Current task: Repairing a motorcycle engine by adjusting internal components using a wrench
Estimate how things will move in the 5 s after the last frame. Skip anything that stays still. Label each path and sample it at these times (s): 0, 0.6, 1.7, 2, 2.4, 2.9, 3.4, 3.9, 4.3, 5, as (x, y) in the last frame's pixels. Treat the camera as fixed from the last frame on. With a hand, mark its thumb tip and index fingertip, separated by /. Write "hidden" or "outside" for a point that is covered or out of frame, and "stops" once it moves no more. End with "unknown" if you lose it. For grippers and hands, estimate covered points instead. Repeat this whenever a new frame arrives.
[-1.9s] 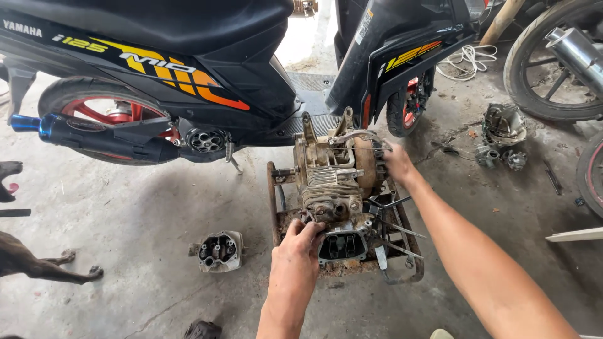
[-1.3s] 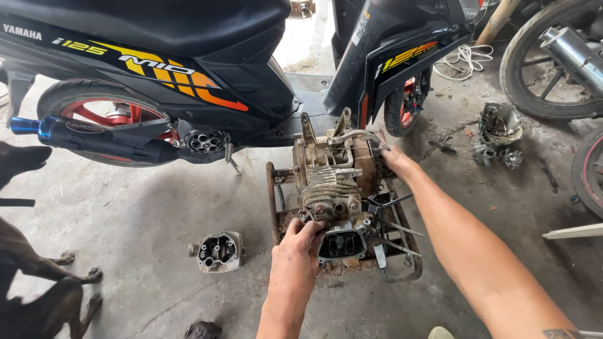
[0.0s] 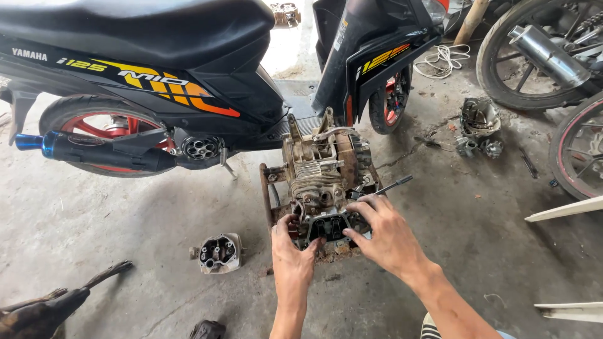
left hand: (322, 241)/(295, 215) (282, 228)/(280, 225) (279, 235)/(279, 232) (284, 244)/(288, 241) (321, 252)/(321, 249) (321, 256)/(321, 251) (302, 239)/(305, 240) (308, 248)/(300, 235) (328, 244)/(330, 239) (322, 249)/(323, 249)
right hand: (349, 233)/(349, 209) (338, 226)/(338, 213) (347, 217)/(348, 213) (345, 224)/(345, 217) (331, 263)/(323, 250) (331, 261)/(324, 251) (350, 226)/(350, 218) (341, 239)/(338, 234) (336, 242)/(330, 243) (335, 255)/(332, 245)

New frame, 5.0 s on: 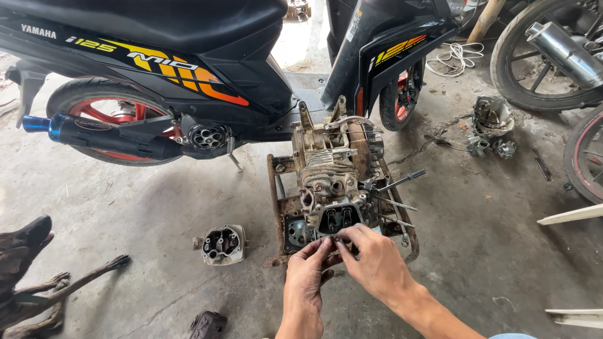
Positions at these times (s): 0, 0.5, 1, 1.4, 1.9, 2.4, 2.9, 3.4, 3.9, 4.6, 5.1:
right hand: (342, 247)/(340, 237) (340, 238)/(342, 229) (341, 238)/(343, 231) (339, 237)/(339, 226) (338, 238)/(336, 227) (339, 236)/(338, 222) (339, 234)/(339, 229) (339, 242)/(333, 226) (338, 236)/(339, 229) (337, 238)/(339, 225) (336, 236)/(344, 231)

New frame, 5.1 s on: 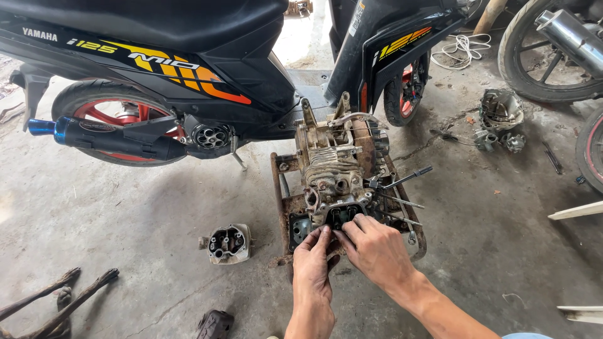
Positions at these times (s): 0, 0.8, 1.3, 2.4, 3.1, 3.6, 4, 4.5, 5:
left hand: (327, 229)/(330, 230) (326, 230)/(329, 229) (325, 229)/(328, 228) (322, 229)/(325, 228) (322, 229)/(324, 228) (321, 229)/(323, 227) (326, 230)/(329, 229) (333, 228)/(343, 233) (333, 228)/(343, 233)
right hand: (340, 234)/(348, 229) (346, 237)/(340, 226) (342, 237)/(340, 227) (341, 237)/(340, 227) (338, 231)/(348, 230) (337, 230)/(346, 225) (340, 219)/(358, 235) (379, 194)/(391, 204) (361, 196)/(370, 201)

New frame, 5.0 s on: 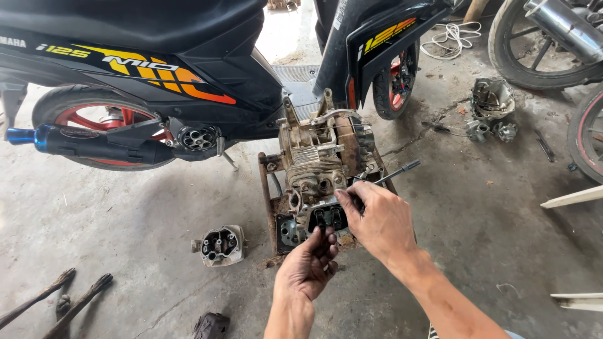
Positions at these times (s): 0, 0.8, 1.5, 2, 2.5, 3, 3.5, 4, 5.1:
right hand: (339, 195)/(350, 200) (342, 199)/(354, 200) (337, 208)/(344, 205) (350, 210)/(357, 207) (351, 207)/(358, 205) (350, 207)/(356, 205) (351, 210)/(353, 204) (348, 204)/(351, 196) (346, 221)/(345, 212)

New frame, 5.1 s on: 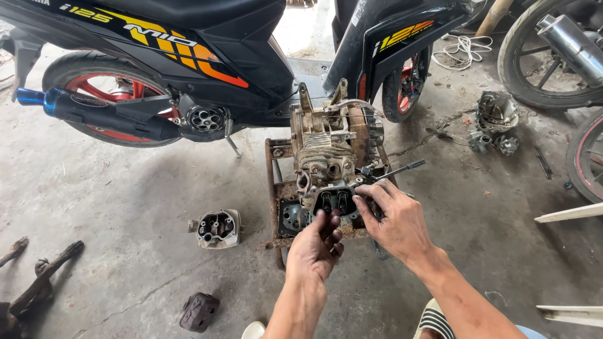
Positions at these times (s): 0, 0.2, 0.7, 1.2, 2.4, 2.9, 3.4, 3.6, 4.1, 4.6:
left hand: (316, 211)/(330, 214) (320, 214)/(327, 218) (323, 208)/(331, 219) (319, 211)/(330, 221) (323, 212)/(330, 219) (320, 215)/(329, 217) (322, 205)/(325, 208) (323, 204)/(327, 204) (315, 229)/(323, 207) (317, 223)/(325, 206)
right hand: (358, 200)/(359, 191) (357, 201)/(356, 192) (350, 206)/(347, 199) (353, 201)/(351, 194) (347, 208)/(344, 199) (337, 218)/(334, 207) stops

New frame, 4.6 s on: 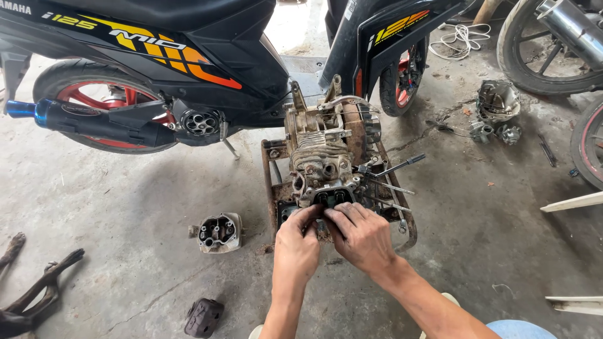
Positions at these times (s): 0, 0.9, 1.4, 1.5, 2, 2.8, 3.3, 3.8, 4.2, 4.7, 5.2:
black-handled metal lever: (401, 165) (401, 165) (401, 165) (401, 165) (397, 171) (422, 157) (422, 157) (404, 164) (397, 160) stops
left hand: (311, 226)/(319, 208) (311, 231)/(317, 207) (314, 225)/(323, 205) (309, 226)/(320, 205) (313, 213)/(314, 199) (314, 217)/(311, 206) (320, 216)/(316, 206) (322, 215)/(312, 216) (320, 215)/(316, 211) (303, 221)/(313, 206) (307, 217)/(311, 200)
right hand: (329, 217)/(328, 209) (328, 212)/(327, 212) (328, 213)/(331, 214) (329, 214)/(330, 213) (392, 162)/(391, 150) (400, 174)/(399, 168) (402, 175)/(402, 167) (427, 160)/(427, 151) (388, 186)/(388, 180) (349, 215)/(350, 211) (314, 213)/(326, 215)

